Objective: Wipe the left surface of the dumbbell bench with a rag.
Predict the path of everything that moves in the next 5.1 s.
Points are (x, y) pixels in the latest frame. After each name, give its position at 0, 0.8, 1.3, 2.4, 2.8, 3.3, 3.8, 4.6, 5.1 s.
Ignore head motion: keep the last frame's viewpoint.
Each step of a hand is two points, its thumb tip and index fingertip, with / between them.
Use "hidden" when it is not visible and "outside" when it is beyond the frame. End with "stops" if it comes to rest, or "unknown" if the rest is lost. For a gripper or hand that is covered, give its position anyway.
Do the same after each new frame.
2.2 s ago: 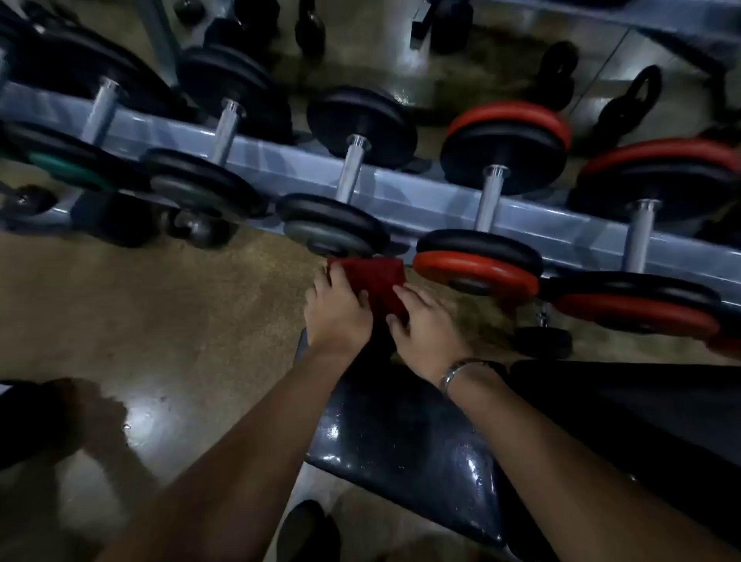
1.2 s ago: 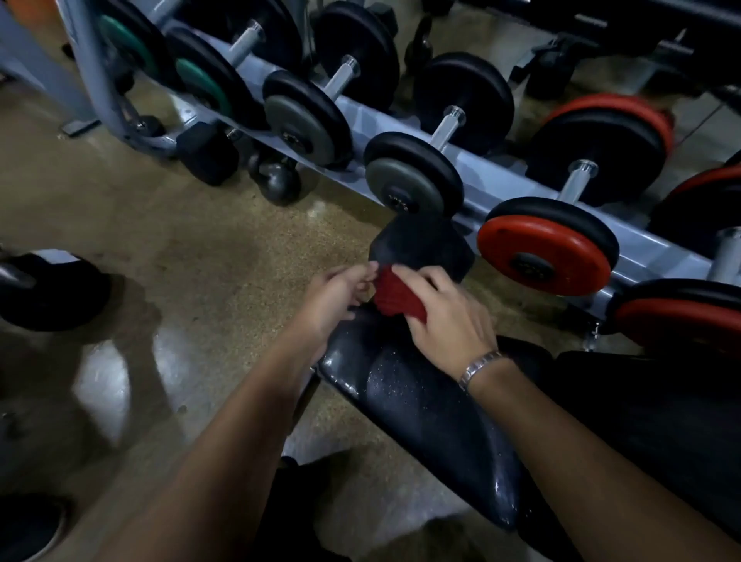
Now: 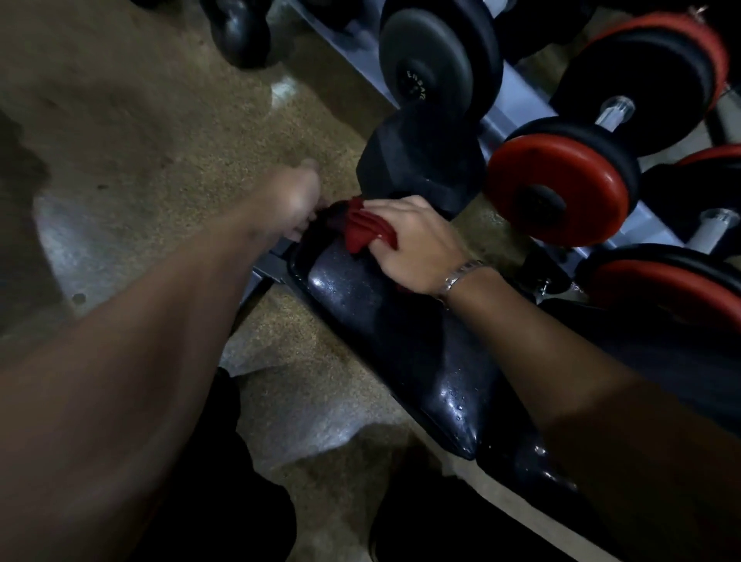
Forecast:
red rag: (368, 228) (328, 250) (341, 270) (351, 266) (373, 255) (380, 248) (414, 242) (420, 271) (383, 302)
left hand: (310, 167)/(325, 208) (293, 179)/(311, 203) (297, 171)/(315, 212) (319, 205)/(324, 214) (321, 201)/(323, 211) (322, 200)/(323, 209) (327, 203)/(322, 212) (336, 202)/(329, 219) (336, 201)/(333, 218)
right hand: (375, 238)/(356, 220) (330, 270)/(310, 241) (349, 282)/(323, 260) (354, 281)/(342, 245) (378, 262)/(360, 235) (378, 255)/(369, 216) (420, 246)/(405, 240) (431, 280)/(416, 259) (408, 310)/(376, 290)

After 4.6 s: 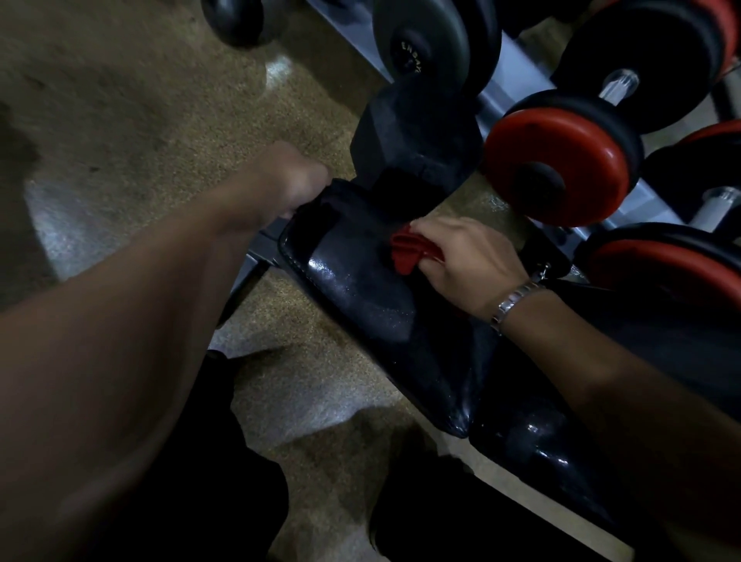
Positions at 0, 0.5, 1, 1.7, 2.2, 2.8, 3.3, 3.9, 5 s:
red rag: (413, 249) (375, 280) (349, 291) (402, 334) (413, 336) (435, 312) (402, 341) (410, 366) (430, 369)
left hand: (327, 178)/(320, 196) (327, 177)/(325, 195) (312, 193)/(310, 200) (372, 279)/(395, 235) (382, 287)/(404, 247) (387, 298)/(398, 255) (379, 296)/(397, 257) (362, 300)/(399, 255) (403, 306)/(397, 262)
right hand: (424, 258)/(409, 237) (400, 289)/(367, 268) (370, 307)/(343, 276) (414, 365)/(396, 320) (424, 366)/(410, 326) (443, 333)/(434, 295) (407, 374)/(403, 327) (411, 402)/(415, 353) (412, 405)/(441, 359)

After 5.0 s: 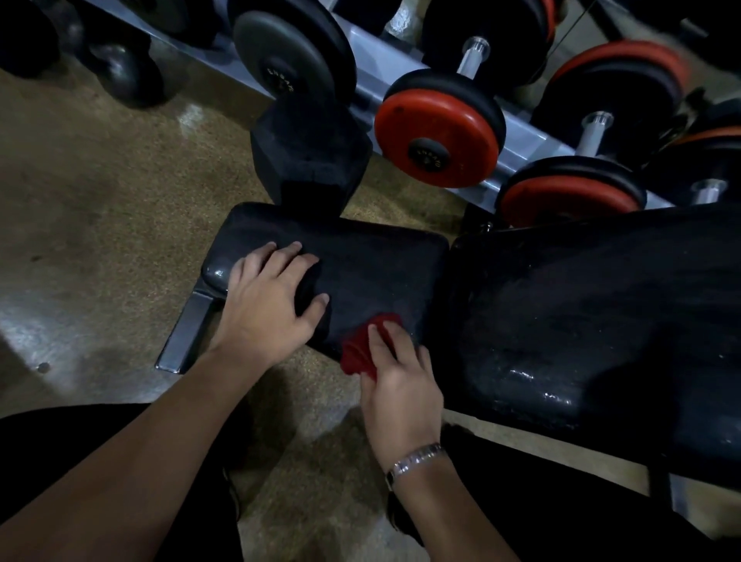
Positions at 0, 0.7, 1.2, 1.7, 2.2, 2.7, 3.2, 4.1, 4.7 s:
red rag: (366, 345) (396, 382) (387, 342) (389, 334) (399, 337) (396, 308) (376, 280) (358, 272) (371, 244)
left hand: (323, 297)/(312, 260) (326, 293)/(311, 260) (330, 298)/(311, 261) (359, 320)/(353, 280) (358, 318)/(349, 280) (354, 321)/(345, 293) (337, 318)/(344, 292) (338, 318)/(339, 301) (332, 266)/(332, 245)
right hand: (357, 382)/(373, 334) (382, 412)/(411, 369) (380, 359)/(406, 326) (379, 363)/(401, 330) (391, 366)/(409, 335) (395, 323)/(412, 301) (376, 296)/(390, 265) (357, 288)/(363, 259) (372, 253)/(378, 228)

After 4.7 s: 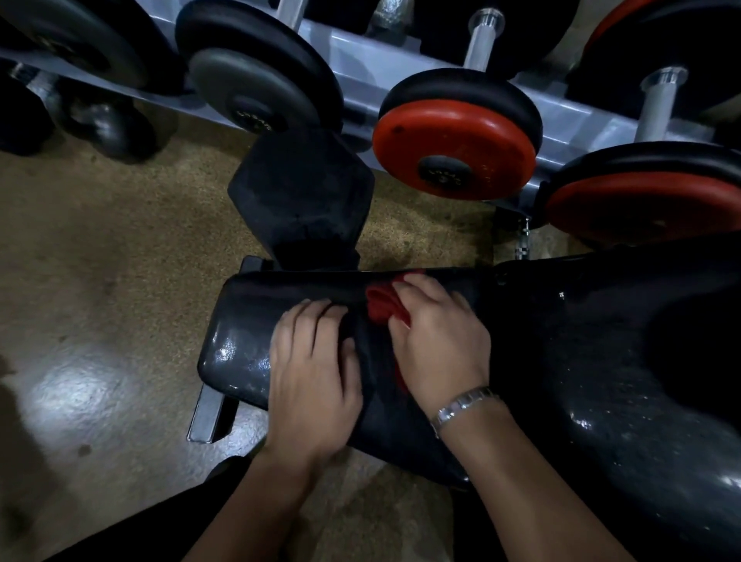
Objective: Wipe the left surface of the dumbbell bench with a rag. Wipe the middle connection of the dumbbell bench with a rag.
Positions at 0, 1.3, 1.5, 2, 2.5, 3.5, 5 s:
red rag: (388, 304) (337, 287) (402, 294) (443, 284) (429, 293) (441, 415) (514, 550)
left hand: (344, 343)/(342, 314) (335, 349)/(334, 330) (337, 349)/(334, 336) (339, 350)/(335, 333) (337, 349)/(335, 333) (339, 349)/(335, 330) (455, 434)/(458, 406)
right hand: (391, 315)/(394, 281) (348, 285)/(341, 280) (408, 297)/(404, 281) (460, 283)/(463, 285) (440, 297)/(444, 288) (454, 427)/(466, 398) (539, 533)/(525, 513)

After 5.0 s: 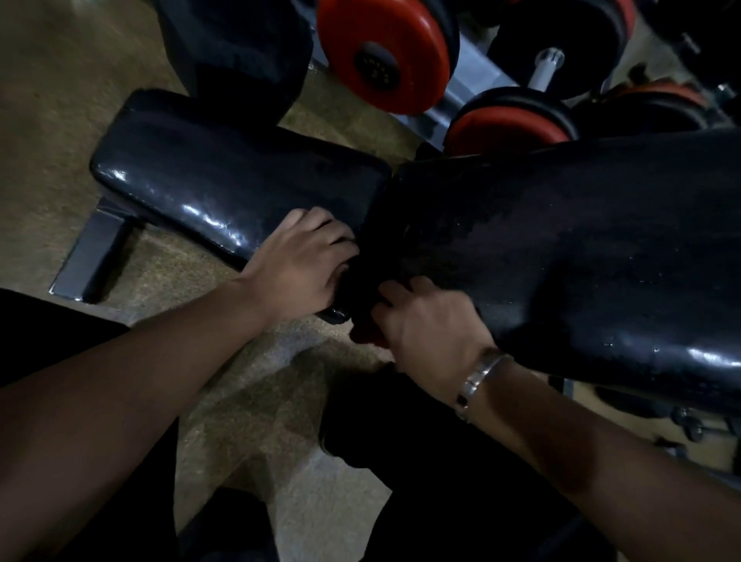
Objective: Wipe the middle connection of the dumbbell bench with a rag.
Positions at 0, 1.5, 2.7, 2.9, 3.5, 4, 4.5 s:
red rag: (368, 333) hidden (418, 169) (456, 184) (468, 163) (456, 182) (442, 222)
left hand: (342, 268)/(349, 254) (356, 259)/(359, 249) (385, 262)/(402, 233) (383, 261)/(402, 230) (387, 256)/(402, 238) stops
right hand: (388, 312)/(382, 316) (385, 206)/(387, 202) (430, 165)/(430, 168) (463, 181)/(449, 180) (474, 149)/(478, 148) (463, 177)/(454, 171) (452, 216)/(442, 204)

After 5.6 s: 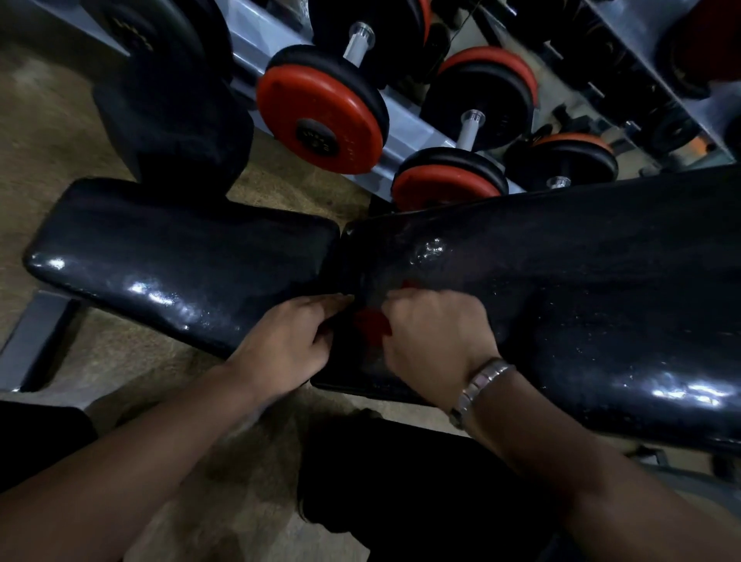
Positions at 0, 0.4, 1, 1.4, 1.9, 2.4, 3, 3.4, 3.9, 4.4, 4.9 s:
red rag: (375, 324) (385, 343) (376, 347) (396, 347) (394, 350) (385, 348) (401, 341) (418, 346) (426, 366) (425, 322) (435, 243)
left hand: (329, 327)/(353, 289) (326, 329)/(353, 289) (325, 326)/(354, 288) (340, 335)/(364, 321) (354, 365)/(396, 348) (380, 391)/(392, 337) (413, 368)/(416, 334) (439, 371)/(441, 337) (437, 399)/(450, 367) (429, 344)/(445, 319) (443, 258)/(455, 238)
right hand: (385, 319)/(385, 313) (393, 357)/(387, 337) (377, 398)/(379, 356) (357, 405)/(370, 357) (370, 414)/(383, 355) (512, 374)/(500, 351) (555, 370)/(543, 353) (564, 375)/(551, 352) (563, 374)/(549, 351) (566, 372)/(555, 356) (568, 371)/(559, 361)

